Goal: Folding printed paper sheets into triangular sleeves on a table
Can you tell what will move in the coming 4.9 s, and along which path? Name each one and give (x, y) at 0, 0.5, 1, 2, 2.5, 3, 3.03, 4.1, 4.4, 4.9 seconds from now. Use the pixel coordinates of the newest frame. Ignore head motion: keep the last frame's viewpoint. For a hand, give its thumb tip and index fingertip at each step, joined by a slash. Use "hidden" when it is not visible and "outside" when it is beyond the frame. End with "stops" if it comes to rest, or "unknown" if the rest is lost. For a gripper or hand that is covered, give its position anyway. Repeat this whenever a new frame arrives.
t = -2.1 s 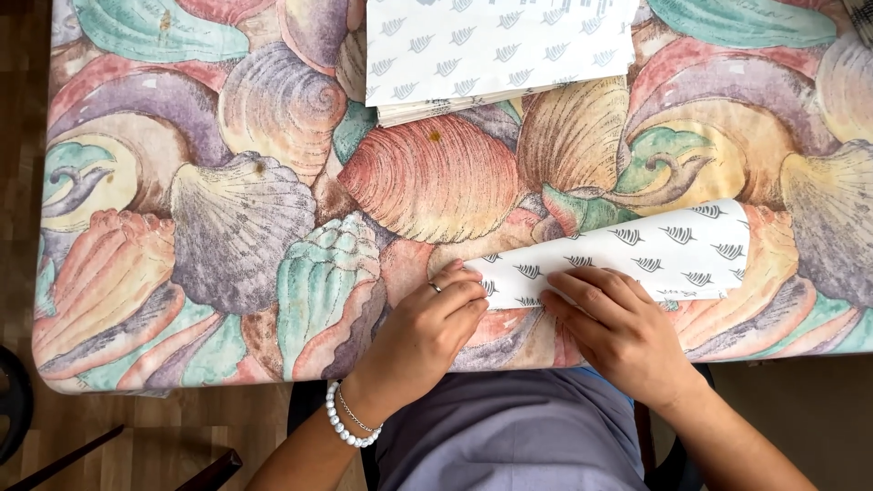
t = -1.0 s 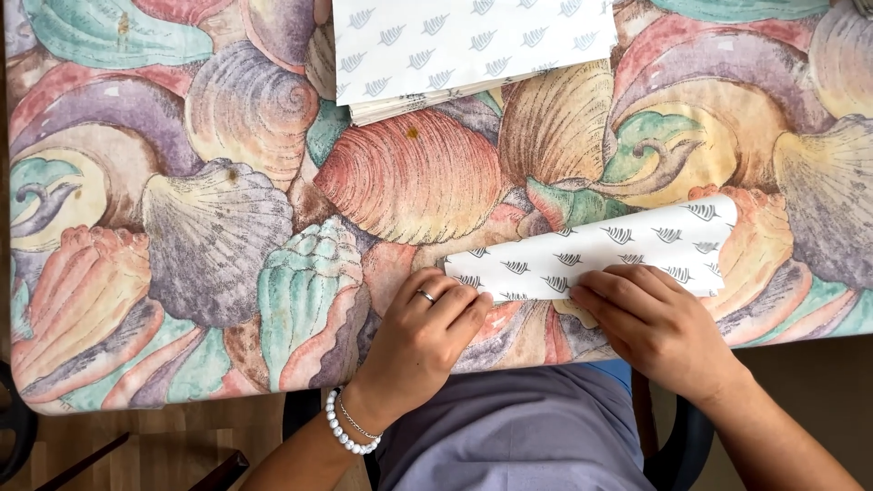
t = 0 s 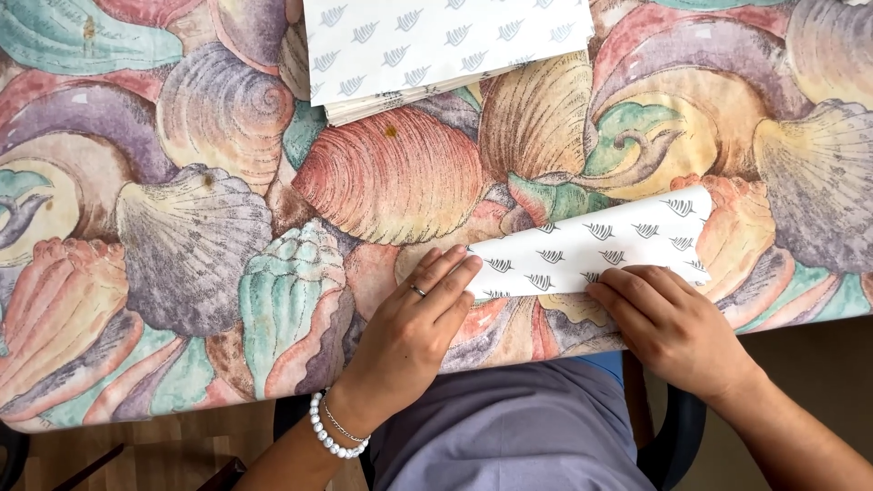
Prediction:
folded leaf-print paper sleeve: (580, 251) (578, 250) (569, 235) (582, 246) stops
left hand: (464, 301)/(475, 289) (448, 304)/(463, 308) (482, 310)/(465, 314) (488, 306)/(471, 307) (470, 302)/(476, 293) (479, 305)/(471, 310) (479, 305)/(471, 311) (460, 305)/(473, 302) (505, 313)/(481, 313) (487, 305)/(500, 301)
right hand: (618, 304)/(594, 282) (613, 308)/(593, 287) (517, 290)/(489, 228) (558, 303)/(541, 286) (589, 303)/(573, 283) (615, 301)/(598, 281) (614, 301)/(598, 281) (694, 221)/(702, 180) (614, 304)/(597, 287) (666, 299)/(640, 281)

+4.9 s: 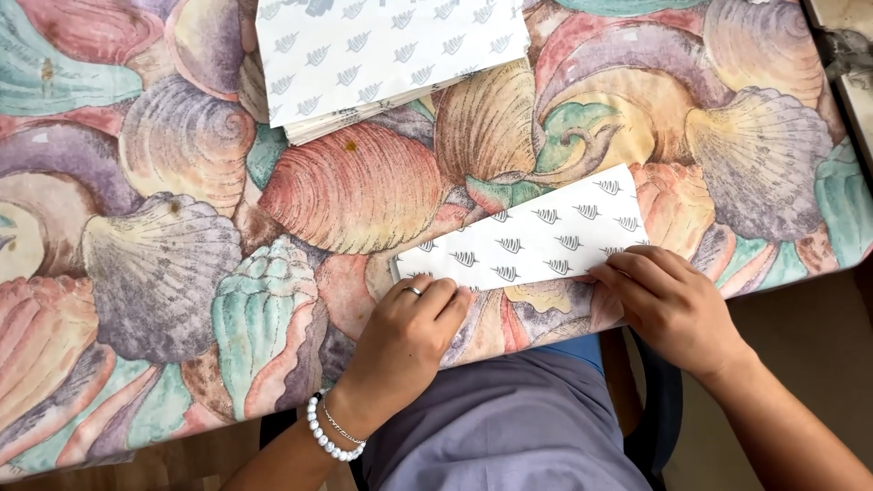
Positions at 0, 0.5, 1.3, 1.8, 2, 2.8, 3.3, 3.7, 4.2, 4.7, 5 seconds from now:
left hand: (453, 300)/(466, 296) (460, 304)/(465, 289) (457, 304)/(458, 291) (436, 299)/(449, 300) (433, 298)/(448, 301) (440, 304)/(447, 297) (438, 303)/(445, 305) (453, 309)/(470, 290) (509, 311)/(482, 294) (492, 314)/(476, 300) (503, 319)/(478, 307)
right hand: (621, 280)/(596, 266) (637, 281)/(624, 264) (672, 274)/(634, 261) (667, 270)/(633, 260) (667, 275)/(630, 260) (565, 233)/(550, 197) (614, 283)/(586, 279) (623, 276)/(589, 270) (545, 288)/(535, 223) (568, 229)/(555, 191) (641, 201)/(642, 177)

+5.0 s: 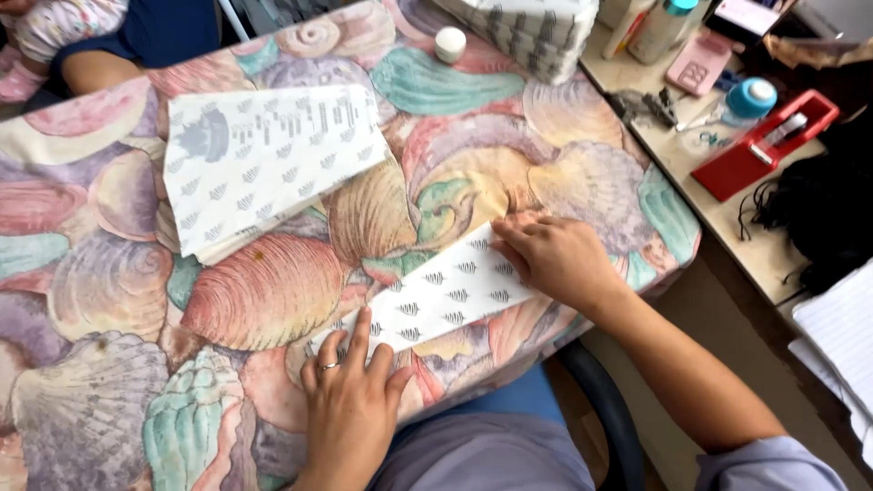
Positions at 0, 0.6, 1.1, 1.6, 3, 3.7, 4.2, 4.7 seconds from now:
folded leaf-print paper sleeve: (430, 296) (424, 305) (409, 312) (422, 291) (443, 244) (429, 98) (383, 71) (389, 86)
left hand: (410, 373)/(387, 367) (360, 378)/(367, 349) (353, 360)/(364, 350) (390, 335)/(357, 322) (383, 225)/(380, 232) (207, 205)/(140, 131) (240, 219)/(186, 157) (151, 168)/(106, 133)
right hand: (497, 245)/(497, 226) (504, 315)/(490, 309) (418, 306)/(398, 272) (542, 268)/(539, 226) (463, 209)/(410, 171) (382, 56)/(394, 51) (386, 109)/(372, 85) (271, 200)/(267, 191)

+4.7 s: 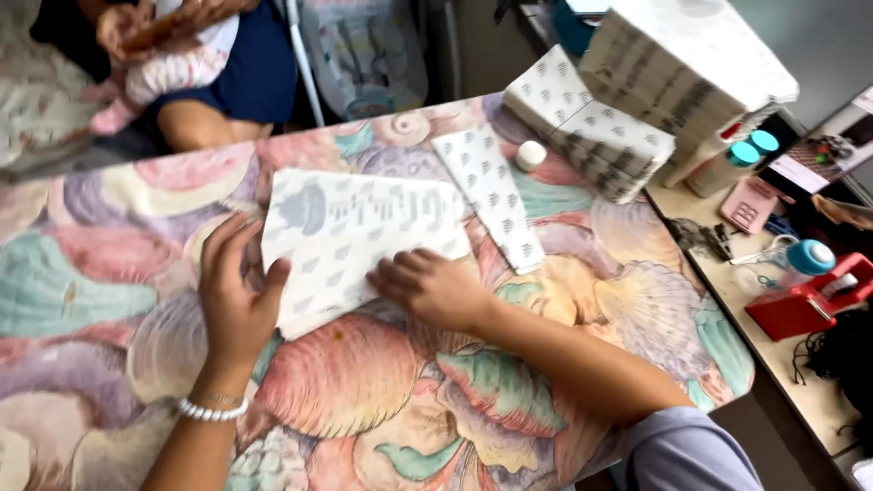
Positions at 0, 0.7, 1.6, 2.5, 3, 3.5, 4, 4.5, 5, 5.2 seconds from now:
printed paper sheet with logo: (362, 239) (362, 234) (364, 234) (363, 241) (341, 173) (424, 394) (433, 431) (419, 408) (446, 391) (442, 397)
left hand: (290, 260)/(257, 223) (352, 330)/(333, 292) (349, 311)/(345, 292) (352, 296)/(336, 293) (375, 310)/(391, 273) (331, 403)/(349, 367) (361, 462)/(358, 461) (326, 472)/(333, 442) (339, 487)/(347, 465) (328, 487)/(329, 470)
right hand: (381, 296)/(377, 286) (395, 247)/(394, 233) (385, 279)/(391, 274) (390, 290)/(391, 271) (416, 216)/(408, 209) (455, 462)/(430, 452) (516, 367)/(514, 305) (504, 394)/(507, 327) (538, 398)/(563, 360) (529, 407)/(561, 344)

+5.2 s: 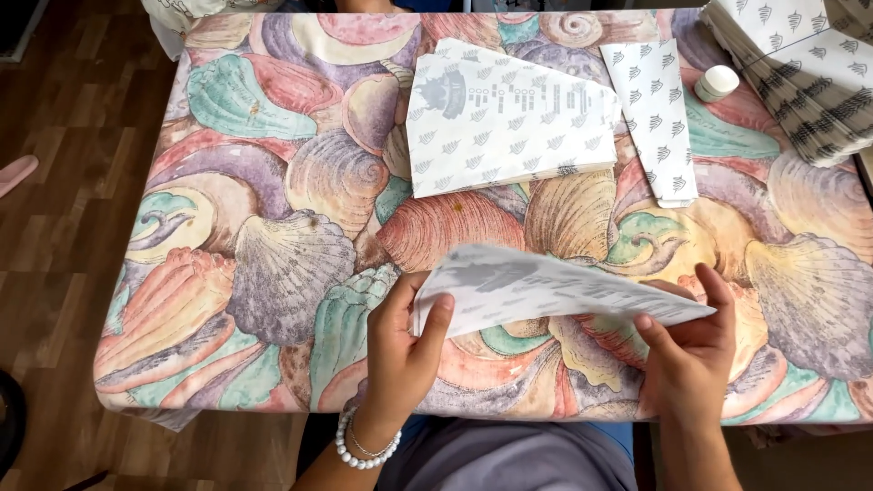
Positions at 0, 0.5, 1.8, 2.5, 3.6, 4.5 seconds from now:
printed paper sheet with logo: (548, 288) (547, 274) (547, 273) (549, 275) (569, 353) (559, 344)
left hand: (447, 296)/(447, 288) (433, 283)/(441, 281) (439, 281)/(449, 281) (443, 281)/(454, 280) (459, 315)/(441, 272) (466, 275)/(467, 272)
right hand: (642, 322)/(703, 271) (640, 305)/(718, 253) (635, 299)/(699, 241) (657, 291)/(693, 248) (557, 272)/(555, 277) (534, 272)/(538, 271)

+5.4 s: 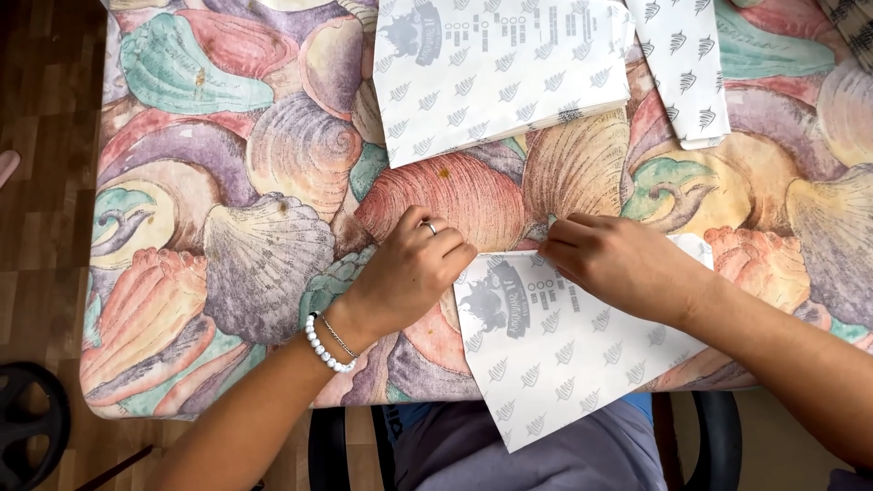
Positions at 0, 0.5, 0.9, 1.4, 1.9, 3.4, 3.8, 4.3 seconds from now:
printed paper sheet with logo: (570, 327) (575, 327) (572, 329) (577, 327) (582, 330) (588, 327) (585, 325) (596, 322)
left hand: (465, 255)/(463, 260) (473, 265)/(466, 275) (463, 261)/(468, 264) (467, 290)/(505, 261) (525, 300)/(517, 251) (542, 307)/(564, 251) (557, 305)/(554, 260) (576, 319)/(598, 242)
right hand: (555, 258)/(564, 261) (558, 263)/(566, 271) (543, 269)/(528, 259) (542, 268)/(535, 261) (605, 258)/(593, 260) (695, 261)/(605, 244) (677, 262)/(613, 240) (672, 257)/(679, 276)

